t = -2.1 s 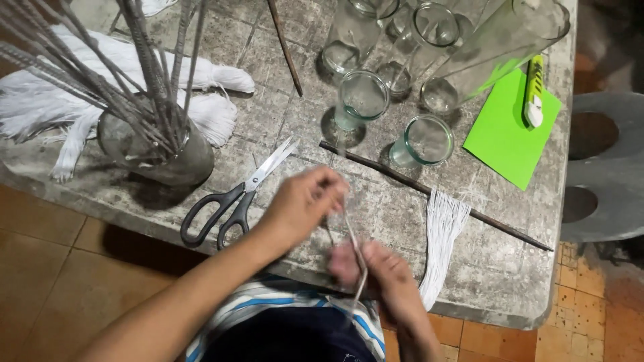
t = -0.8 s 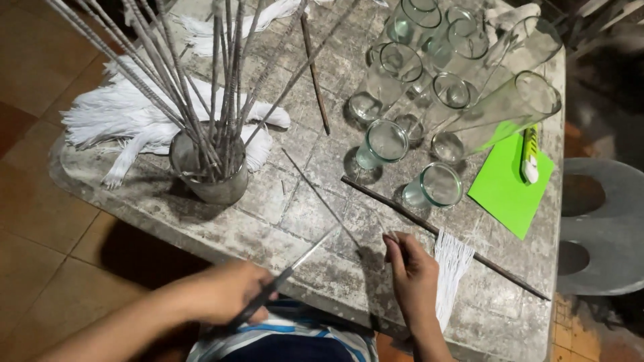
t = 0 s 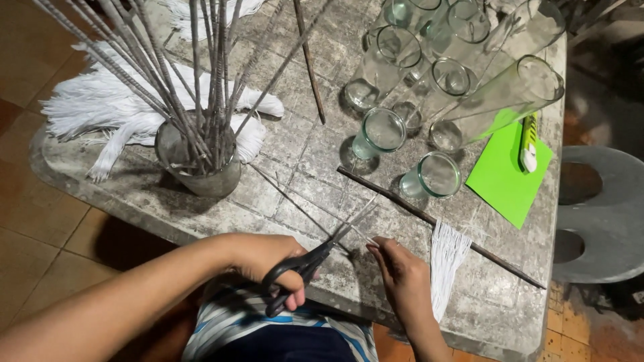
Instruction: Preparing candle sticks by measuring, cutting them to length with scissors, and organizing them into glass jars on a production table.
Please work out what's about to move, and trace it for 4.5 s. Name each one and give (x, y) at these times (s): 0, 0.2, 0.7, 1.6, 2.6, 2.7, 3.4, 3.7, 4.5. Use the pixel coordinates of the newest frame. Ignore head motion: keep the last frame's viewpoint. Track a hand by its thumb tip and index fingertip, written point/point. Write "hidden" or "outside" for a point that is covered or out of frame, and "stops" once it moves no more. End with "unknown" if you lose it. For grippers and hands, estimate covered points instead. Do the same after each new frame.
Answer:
black-handled scissors: (318, 253) (312, 253) (326, 292) (347, 282) (308, 191) (299, 193) stops
thin gray candle stick: (327, 213) (301, 188) stops
short gray candle stick piece: hidden hidden (394, 248) (392, 258) (388, 257) (387, 256) (391, 268) (389, 269) (387, 264)
left hand: (301, 291)/(302, 297) (305, 285)/(302, 288) (297, 344)/(321, 330) (340, 318)/(338, 338) (284, 220)/(307, 205) (331, 225)/(352, 213) (387, 248)/(394, 246) (382, 255)/(382, 246) (392, 262)/(386, 259)
right hand: (369, 252)/(370, 243) (368, 247)/(370, 242) (408, 242)/(400, 240) (385, 258)/(381, 251) (399, 253)/(378, 237) (391, 255)/(378, 238) (392, 265)/(383, 250) (391, 268)/(380, 245) (386, 271)/(379, 239)

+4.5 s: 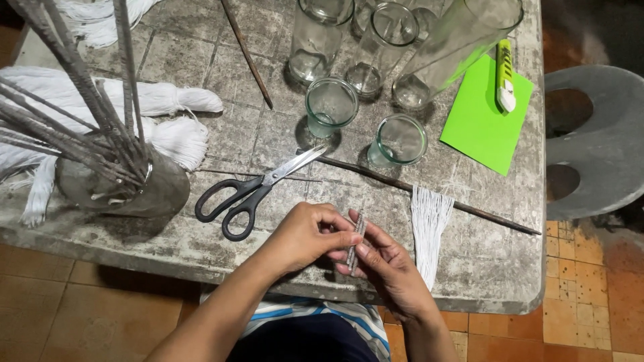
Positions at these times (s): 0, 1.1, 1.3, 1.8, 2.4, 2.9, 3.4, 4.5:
black-handled scissors: (263, 182) (263, 182) (263, 182) (263, 182) (267, 181) (266, 223) (210, 249) (210, 249)
thin gray candle stick: (252, 175) (252, 175) (252, 175) (252, 175) (252, 175) (252, 175) hidden outside
short gray candle stick piece: (358, 241) (375, 244) (373, 246) (369, 230) (390, 213) (367, 219) (353, 236) (301, 246)
pair of short candle stick pieces: (353, 241) (366, 245) (365, 246) (365, 225) (376, 202) stops
left hand: (360, 239)/(355, 237) (371, 281)/(364, 239) (369, 283)/(359, 247) (348, 274)/(346, 235) (276, 194)/(262, 174) (278, 224)/(275, 206) (319, 217)/(330, 220) (35, 212)/(33, 209)
right hand: (357, 249)/(350, 215) (369, 249)/(366, 231) (368, 252)/(368, 236) (371, 240)/(366, 211) (387, 226)/(380, 213) (371, 233)/(363, 218) (354, 250)/(348, 234) (301, 247)/(288, 243)

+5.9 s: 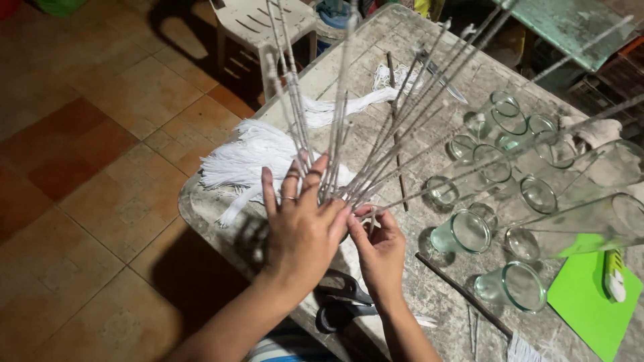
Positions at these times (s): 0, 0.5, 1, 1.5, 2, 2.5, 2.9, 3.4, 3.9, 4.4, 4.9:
long gray candle stick: hidden (273, 152) (386, 211) (482, 238) (300, 155) hidden hidden hidden hidden hidden hidden
long gray candle stick: hidden hidden hidden hidden hidden hidden hidden (362, 122) (455, 203) outside (475, 252)
short gray candle stick piece: (372, 221) (378, 274) (405, 347) outside (404, 337) (365, 218) hidden hidden hidden outside outside
left hand: (353, 213)/(346, 204) (302, 205)/(302, 190) (407, 281)/(400, 251) (489, 338)/(478, 320) (318, 201)/(316, 192) (340, 217)/(340, 191) (335, 195)/(336, 201) (356, 193)/(356, 182) (444, 310)/(454, 286) outside (472, 332)/(463, 330)
right hand: (350, 219)/(356, 213) (348, 279)/(348, 260) (377, 343)/(368, 336) outside (388, 338)/(381, 325) (346, 213)/(364, 199) (343, 210)/(356, 203) (373, 221)/(387, 202) (415, 352)/(399, 339) outside/(465, 358) outside/(431, 359)

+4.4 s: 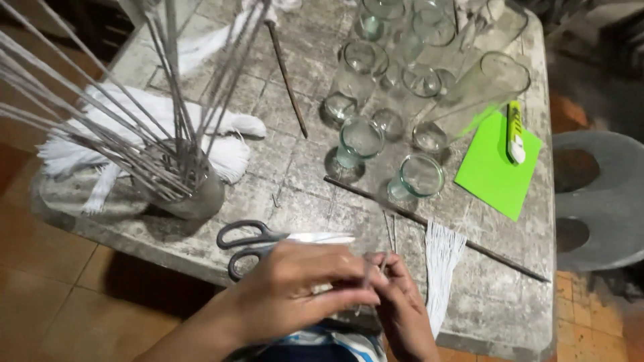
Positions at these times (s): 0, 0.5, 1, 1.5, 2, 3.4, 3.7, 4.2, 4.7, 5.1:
long gray candle stick: (370, 277) (363, 159) (398, 153) (394, 152) (359, 159) (338, 165) (337, 165) (343, 167) (363, 254) (327, 203)
short gray candle stick piece: (382, 266) (369, 277) (378, 278) (376, 283) (370, 295) (365, 296) (364, 294) (363, 295) (363, 283) (379, 273)
left hand: (373, 307)/(382, 287) (369, 238)/(360, 240) (401, 298)/(383, 213) (385, 306)/(377, 247) (356, 255)/(361, 254) (347, 254)/(346, 261) (346, 255)/(345, 260) (354, 260)/(351, 264) (364, 241)/(361, 248) (246, 270)/(258, 236)
right hand: (373, 275)/(375, 264) (367, 286)/(348, 275) (375, 271)/(361, 269) (371, 273)/(359, 257) (364, 298)/(347, 292) (359, 294)/(345, 295) (359, 294)/(346, 294) (359, 294)/(346, 292) (364, 273)/(358, 270) (381, 263)/(375, 257)

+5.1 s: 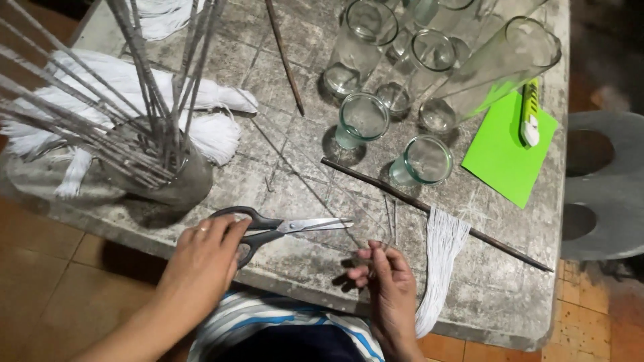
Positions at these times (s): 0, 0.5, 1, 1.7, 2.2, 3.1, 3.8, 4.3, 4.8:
black-handled scissors: (276, 228) (284, 297) (331, 269) (329, 268) (333, 271) (328, 267) (306, 256) (323, 226) (323, 226)
long gray candle stick: (322, 186) (323, 189) (322, 188) (315, 189) (305, 195) (305, 192) (291, 155) stops
left hand: (234, 256)/(246, 221) (265, 331)/(259, 319) (302, 306)/(292, 294) (315, 307)/(314, 318) (295, 317)/(305, 338) (300, 304)/(283, 288) (306, 289)/(290, 276) (366, 260)/(384, 221) (378, 289)/(361, 274)
right hand: (378, 252)/(371, 244) (376, 257)/(376, 248) (370, 264)/(369, 251) (369, 268)/(371, 252) (370, 270)/(366, 260) (367, 269)/(364, 257) (371, 262)/(362, 260) (379, 253)/(366, 245) (375, 259)/(365, 254)

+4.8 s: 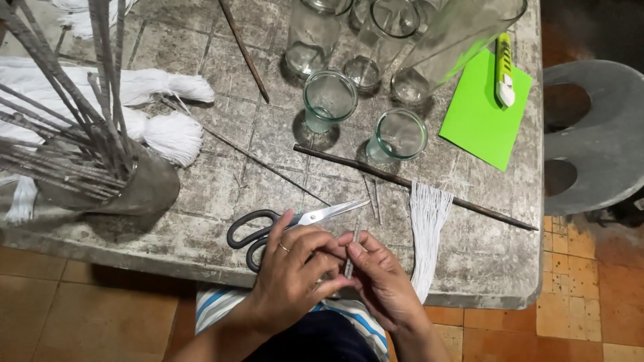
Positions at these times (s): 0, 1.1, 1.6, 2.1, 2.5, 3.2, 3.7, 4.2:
long gray candle stick: (247, 154) (247, 154) (246, 160) (222, 155) (166, 181) outside outside hidden
short gray candle stick piece: (351, 253) (390, 204) (377, 193) stops
left hand: (355, 279)/(336, 266) (326, 241)/(319, 224) (271, 174)/(289, 170) (270, 166)/(294, 164) (289, 169)/(309, 163) (121, 229)/(134, 216) (213, 253)/(221, 244) (241, 178)/(243, 171)
right hand: (351, 247)/(340, 244) (386, 214)/(382, 195) (383, 227)/(405, 188) (322, 208)/(321, 187) (343, 204)/(353, 171) (207, 232)/(182, 192) (80, 155)/(62, 144) (294, 228)/(283, 204)

